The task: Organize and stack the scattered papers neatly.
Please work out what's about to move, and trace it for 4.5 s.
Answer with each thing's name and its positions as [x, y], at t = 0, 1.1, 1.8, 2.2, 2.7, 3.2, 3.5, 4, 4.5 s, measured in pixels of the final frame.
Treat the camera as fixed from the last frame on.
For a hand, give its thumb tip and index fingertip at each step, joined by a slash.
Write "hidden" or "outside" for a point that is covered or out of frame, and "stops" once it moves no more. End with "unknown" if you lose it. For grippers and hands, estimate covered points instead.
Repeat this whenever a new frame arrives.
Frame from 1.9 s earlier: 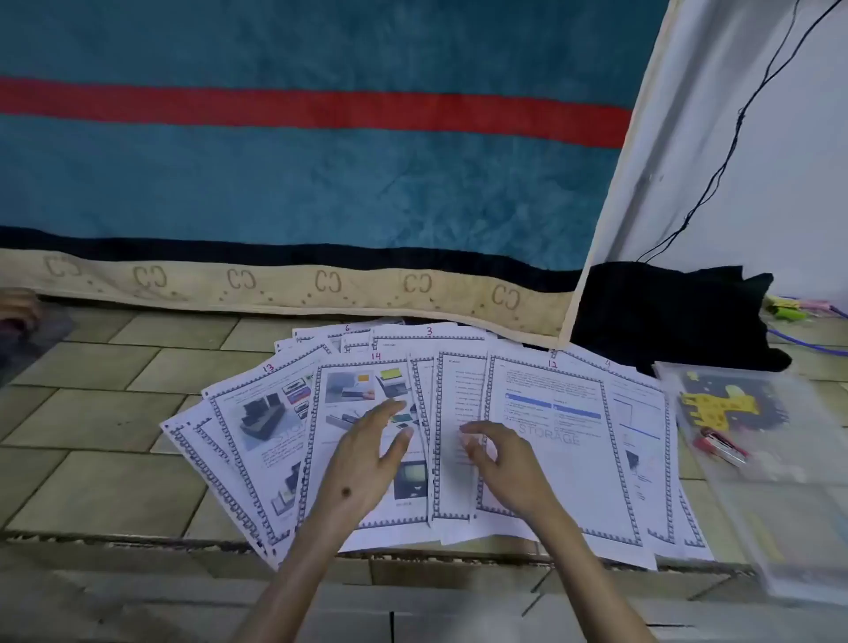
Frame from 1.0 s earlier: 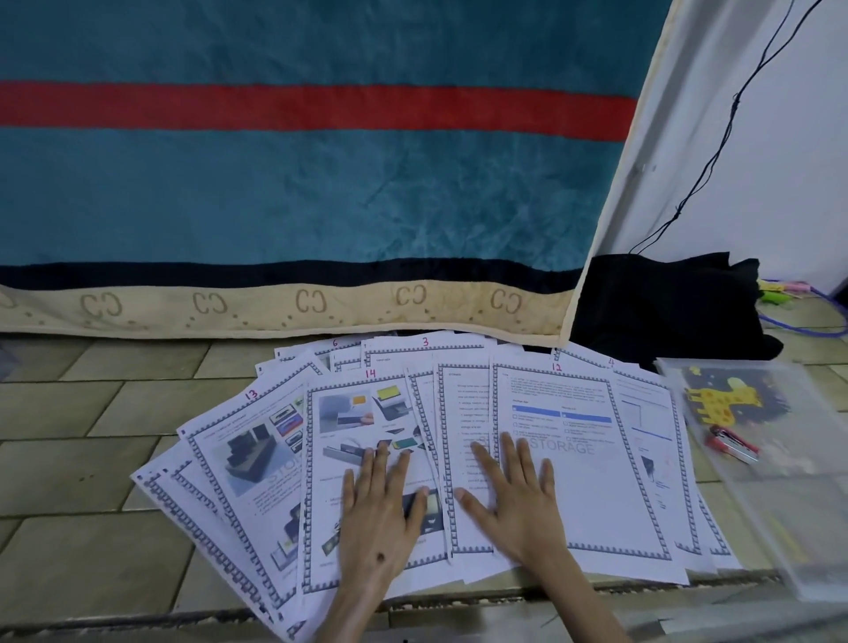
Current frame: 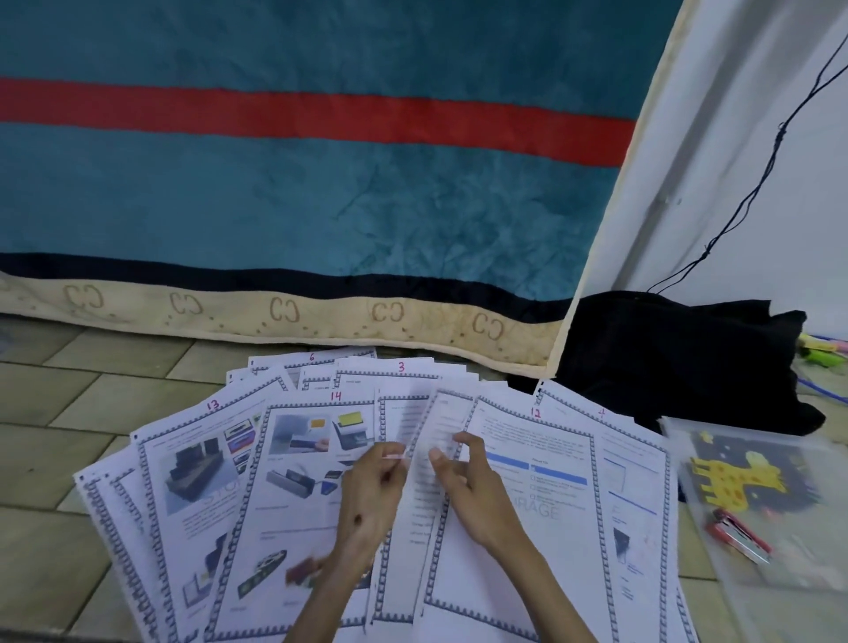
text sheet numbered 1: [421, 497] [440, 515] [385, 451] [306, 440] [443, 511] [477, 502] [486, 502] [467, 511] [467, 511]
sheet 12 with blue table: [519, 517] [555, 534] [502, 481] stops
sheet 14 with device pictures: [298, 510] [298, 510] [298, 510] [298, 510] [298, 510] [306, 515] [305, 517] [287, 542] [301, 546]
left hand: [403, 457]/[406, 447] [394, 465]/[387, 456] [328, 407]/[351, 400] [235, 391]/[246, 377] [328, 455]/[337, 430] [271, 458]/[254, 443] [259, 446]/[258, 472] [230, 408]/[307, 448] [173, 485]/[147, 471]
right hand: [434, 448]/[445, 433] [542, 467]/[530, 449] [465, 499]/[470, 451] [475, 436]/[467, 419] [495, 498]/[488, 467] [529, 493]/[531, 453] [520, 476]/[518, 452] [281, 508]/[302, 458] [328, 484]/[307, 468]

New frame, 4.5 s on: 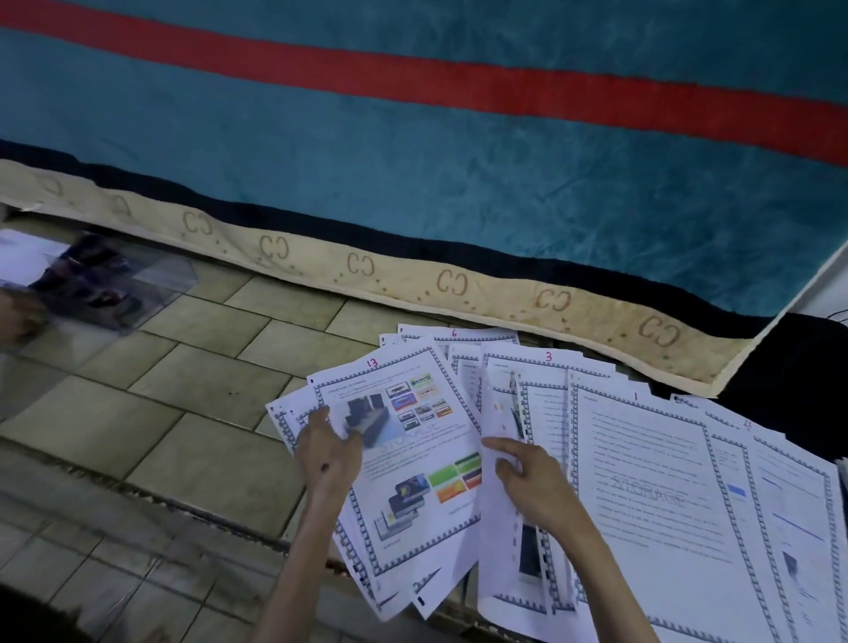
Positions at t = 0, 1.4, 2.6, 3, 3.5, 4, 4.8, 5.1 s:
sheet 14 with device pictures: [514, 510] [522, 560] [523, 473] stops
sheet 13 with memory card pictures: [404, 457] [475, 456] [379, 434] stops
text sheet numbered 5: [547, 424] [547, 424] [547, 424] [582, 488] [510, 488] [496, 490] [496, 490] [492, 484]
left hand: [352, 429]/[326, 412] [360, 432]/[337, 410] [502, 393]/[483, 383] [546, 423]/[538, 427] [452, 419]/[438, 410] [615, 453]/[591, 436] [495, 420]/[486, 357] [482, 398]/[479, 392]
right hand: [502, 457]/[478, 438] [486, 465]/[492, 436] [563, 445]/[577, 409] [613, 458]/[609, 443] [644, 476]/[643, 459] [681, 473]/[699, 453] [546, 429]/[549, 368] [550, 410]/[542, 395]

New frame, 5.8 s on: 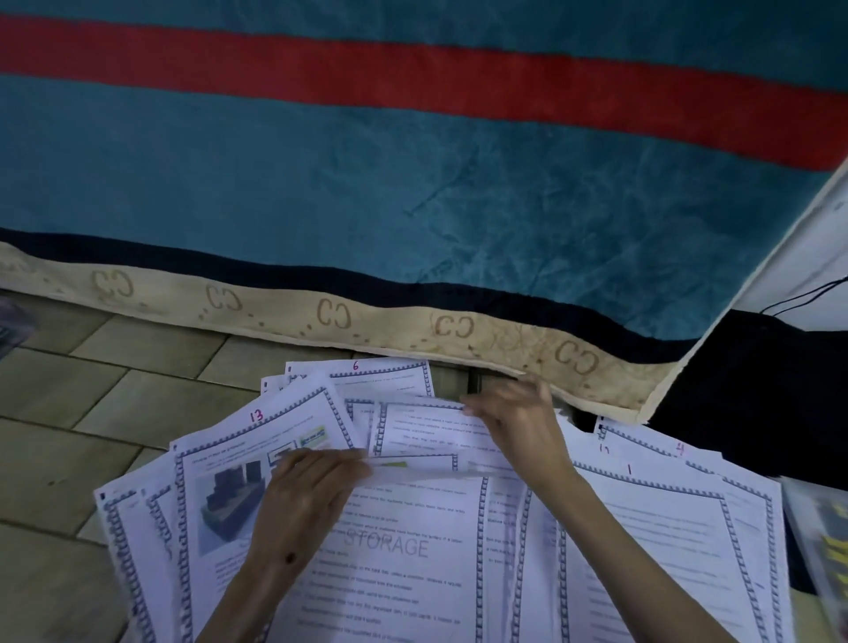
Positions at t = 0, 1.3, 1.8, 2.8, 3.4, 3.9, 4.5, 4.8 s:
text sheet numbered 5: [384, 554] [394, 546] [394, 546] [395, 544] [396, 546] [395, 544] [401, 537] [401, 537]
text sheet numbered 3: [504, 497] [512, 481] [506, 489] [511, 539] [512, 551] [509, 543] [503, 455] [503, 455]
text sheet numbered 7: [424, 431] [419, 403] [419, 403] hidden [410, 406] [428, 409] hidden hidden
left hand: [360, 465]/[369, 464] [399, 423]/[381, 378] [384, 473]/[398, 455] [351, 407]/[356, 399] [347, 376]/[345, 382] [364, 374]/[358, 408] [276, 382]/[263, 381] [284, 376]/[269, 380]
right hand: [474, 413]/[465, 407] [505, 379]/[489, 416] [449, 375]/[439, 371] [457, 441]/[447, 415] [472, 453]/[462, 423] [498, 436]/[485, 411] [343, 525]/[352, 472] [343, 532]/[351, 474]

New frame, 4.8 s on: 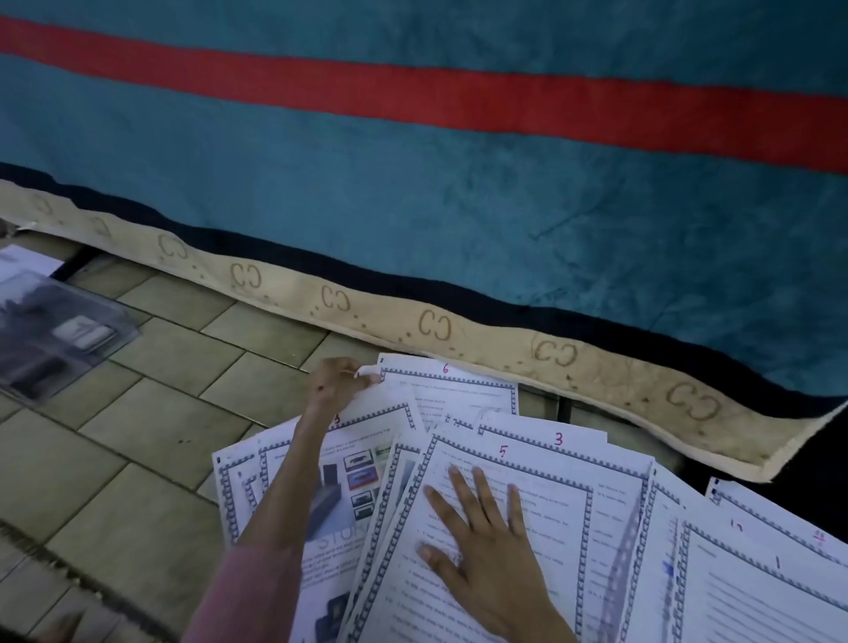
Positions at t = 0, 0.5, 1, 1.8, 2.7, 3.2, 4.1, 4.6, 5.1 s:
sheet 14 with device pictures: [398, 477] [398, 477] [398, 477] [398, 477] [454, 589] [616, 637] [631, 634] [619, 610] [638, 604]
sheet 13 with memory card pictures: [325, 524] [325, 524] [325, 524] [325, 524] [325, 524] [353, 573] [265, 612] stops
text sheet numbered 5: [477, 563] [477, 563] [477, 563] [458, 575] [565, 597] hidden hidden hidden hidden
sheet 9 with monitor picture: hidden hidden hidden hidden hidden hidden hidden [514, 616] [532, 579]
illustrated sheet numbered 8: [370, 374] [393, 398] [361, 393] stops
left hand: [379, 378]/[366, 380] [399, 407]/[398, 399] [331, 393]/[323, 373] [383, 507]/[364, 503] [384, 499]/[396, 512] [467, 508]/[452, 481] [483, 459]/[468, 483] [606, 464]/[612, 479] [503, 474]/[500, 485]
right hand: [423, 542]/[434, 485] [422, 542]/[429, 490] [427, 502]/[426, 516] [484, 515]/[500, 508] [598, 572]/[541, 544] [639, 582]/[597, 509] [664, 579]/[621, 513] [577, 531]/[595, 513] [669, 562]/[629, 500]

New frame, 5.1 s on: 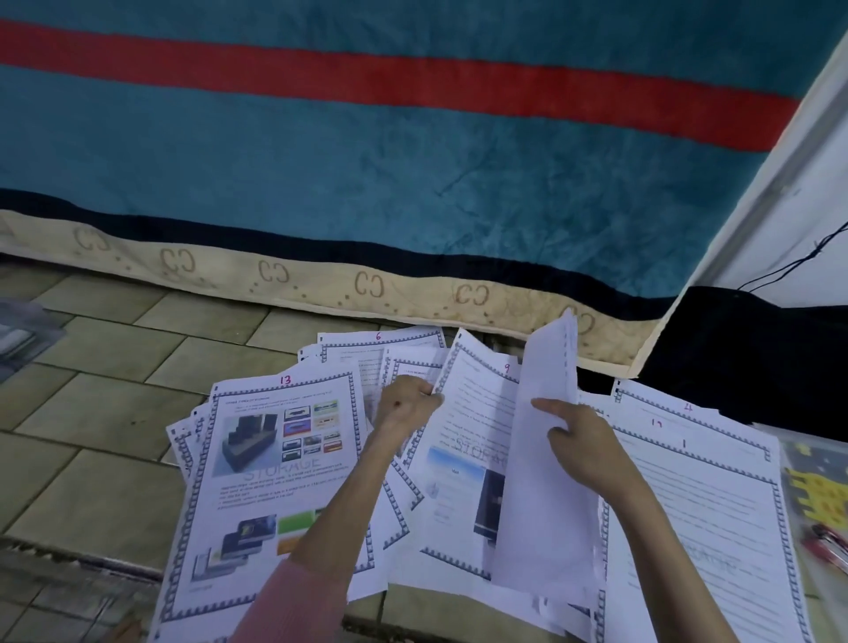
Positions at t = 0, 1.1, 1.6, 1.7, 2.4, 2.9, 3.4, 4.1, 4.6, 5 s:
sheet 14 with device pictures: [546, 464] [580, 476] [526, 443] [524, 448] [525, 449] hidden hidden hidden hidden hidden
sheet 9 with monitor picture: [466, 457] [449, 439] [504, 476] [498, 482] [497, 487] hidden hidden hidden hidden hidden
left hand: [439, 394]/[437, 402] [398, 363]/[390, 371] [474, 362]/[487, 386] [415, 383]/[400, 374] [392, 357]/[379, 356] [405, 363]/[384, 348] [323, 352]/[307, 355] [305, 338]/[303, 341] [284, 337]/[278, 336] [337, 343]/[314, 361]
right hand: [562, 424]/[533, 391] [602, 426]/[569, 396] [518, 421]/[558, 344] [538, 422]/[545, 346] [531, 422]/[516, 379] [419, 457]/[411, 423] [418, 464]/[409, 428] [292, 468]/[305, 442] [311, 464]/[312, 430] [308, 464]/[306, 437]

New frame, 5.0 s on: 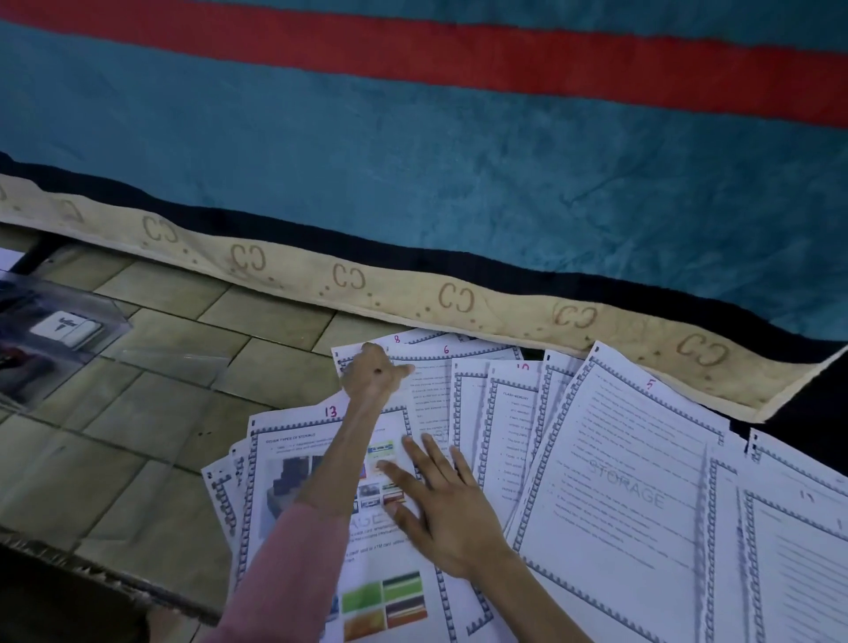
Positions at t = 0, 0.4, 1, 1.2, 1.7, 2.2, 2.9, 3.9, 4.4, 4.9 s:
text sheet numbered 1: [806, 583] [806, 583] [806, 583] outside outside outside outside outside outside outside
sheet 12 with blue table: [723, 544] [723, 544] [779, 573] [774, 602] [627, 527] [632, 535] [632, 535] [632, 535] hidden hidden
illustrated sheet numbered 8: [378, 353] [353, 352] stops
sheet 4 with hard drive picture: [802, 457] [802, 457] [802, 457] [802, 457] [802, 457] [802, 457] [814, 598] [631, 519] [649, 532] [649, 532]
left hand: [409, 359]/[385, 378] [421, 353]/[391, 328] [784, 591]/[766, 562] [776, 579]/[742, 524] [590, 495]/[556, 459] [755, 594]/[668, 501] outside/[740, 554] [748, 577]/[727, 510] outside/[814, 597] [736, 592]/[741, 532]
right hand: [387, 503]/[380, 467] [583, 442]/[555, 420] [807, 591]/[810, 541] outside outside outside outside outside outside outside

